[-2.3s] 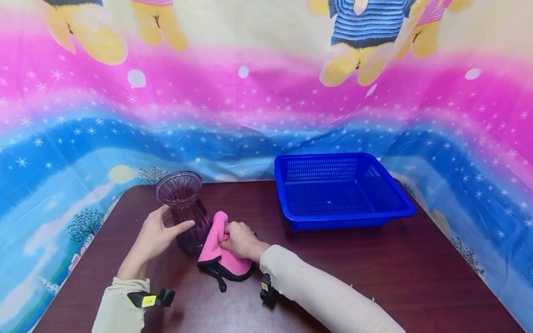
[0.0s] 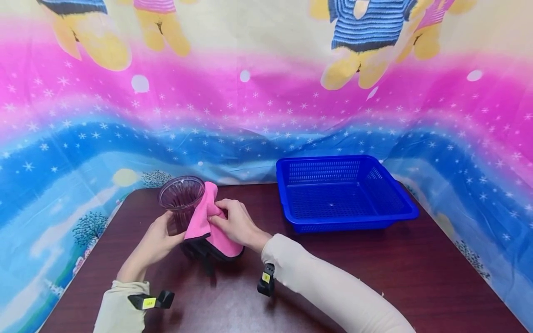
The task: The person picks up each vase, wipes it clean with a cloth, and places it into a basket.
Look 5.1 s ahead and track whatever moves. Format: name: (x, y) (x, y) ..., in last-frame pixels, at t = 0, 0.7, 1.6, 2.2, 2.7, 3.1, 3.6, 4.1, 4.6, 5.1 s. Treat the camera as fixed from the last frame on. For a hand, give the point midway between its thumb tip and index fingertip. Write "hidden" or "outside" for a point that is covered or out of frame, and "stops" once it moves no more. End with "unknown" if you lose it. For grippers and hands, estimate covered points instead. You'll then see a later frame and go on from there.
pink cloth with black trim: (211, 225) (209, 222) (216, 233) (220, 241) (225, 247) (226, 250) (226, 251) (226, 251) (223, 247) (219, 239)
right hand: (211, 217) (215, 218) (221, 227) (224, 235) (225, 241) (227, 245) (228, 247) (228, 245) (228, 240) (222, 232)

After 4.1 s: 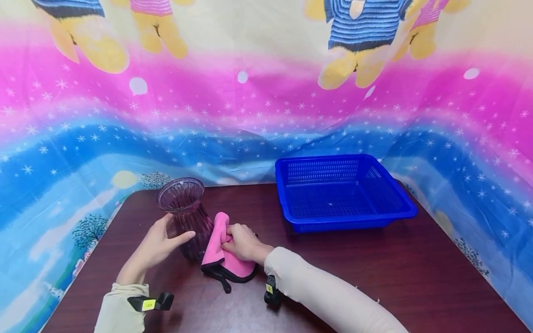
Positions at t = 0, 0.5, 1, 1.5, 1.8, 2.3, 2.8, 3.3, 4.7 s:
pink cloth with black trim: (226, 252) (223, 247) (218, 239) (212, 232) (209, 227) (208, 225) (211, 229) (213, 233) (221, 246)
right hand: (228, 246) (227, 240) (221, 233) (213, 225) (211, 220) (213, 221) (215, 224) (218, 229) (224, 241)

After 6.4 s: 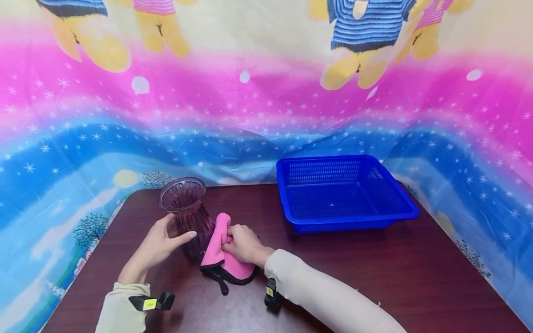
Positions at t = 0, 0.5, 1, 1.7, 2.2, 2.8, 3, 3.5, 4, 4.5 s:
pink cloth with black trim: (226, 253) (225, 250) (220, 242) (214, 233) (210, 227) (208, 225) (208, 225) (210, 230) (216, 238) (220, 245)
right hand: (228, 246) (229, 243) (224, 237) (218, 228) (216, 222) (213, 219) (212, 220) (213, 223) (218, 230) (221, 238)

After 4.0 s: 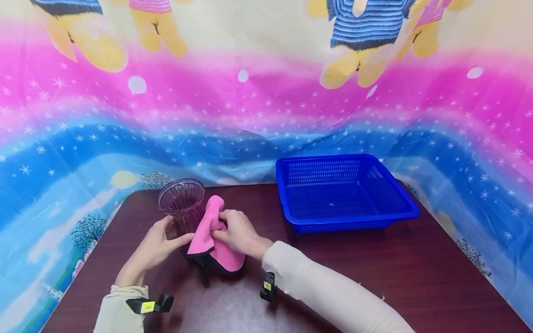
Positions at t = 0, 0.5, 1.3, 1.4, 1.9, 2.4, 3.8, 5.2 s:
pink cloth with black trim: (215, 239) (220, 246) (225, 254) (225, 254) (226, 254) (220, 245) (210, 228) (219, 243)
right hand: (217, 231) (221, 239) (226, 248) (226, 248) (227, 247) (224, 238) (213, 221) (222, 236)

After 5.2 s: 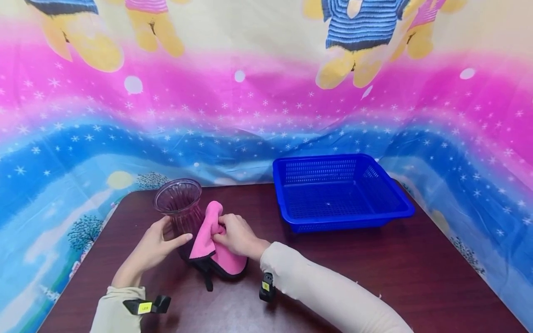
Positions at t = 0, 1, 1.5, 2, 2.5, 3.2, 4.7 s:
pink cloth with black trim: (217, 242) (221, 250) (223, 253) (223, 253) (223, 251) (216, 240) (208, 228)
right hand: (219, 236) (222, 244) (224, 247) (223, 247) (225, 245) (217, 234) (211, 222)

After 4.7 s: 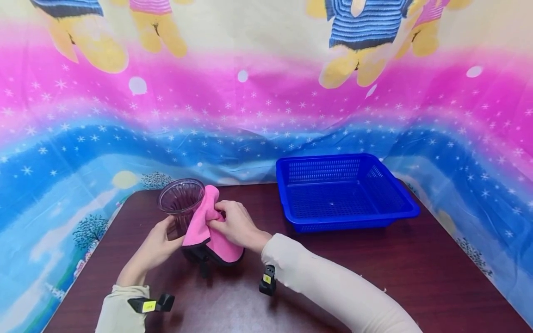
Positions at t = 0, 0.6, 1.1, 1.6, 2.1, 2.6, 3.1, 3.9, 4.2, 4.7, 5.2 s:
pink cloth with black trim: (212, 228) (214, 233) (219, 241) (224, 247) (226, 251) (226, 252) (230, 250) (251, 252) (259, 256) (274, 260) (288, 263)
right hand: (215, 222) (217, 228) (222, 235) (223, 240) (226, 244) (228, 244) (231, 243) (243, 246) (252, 251) (265, 253) (278, 256)

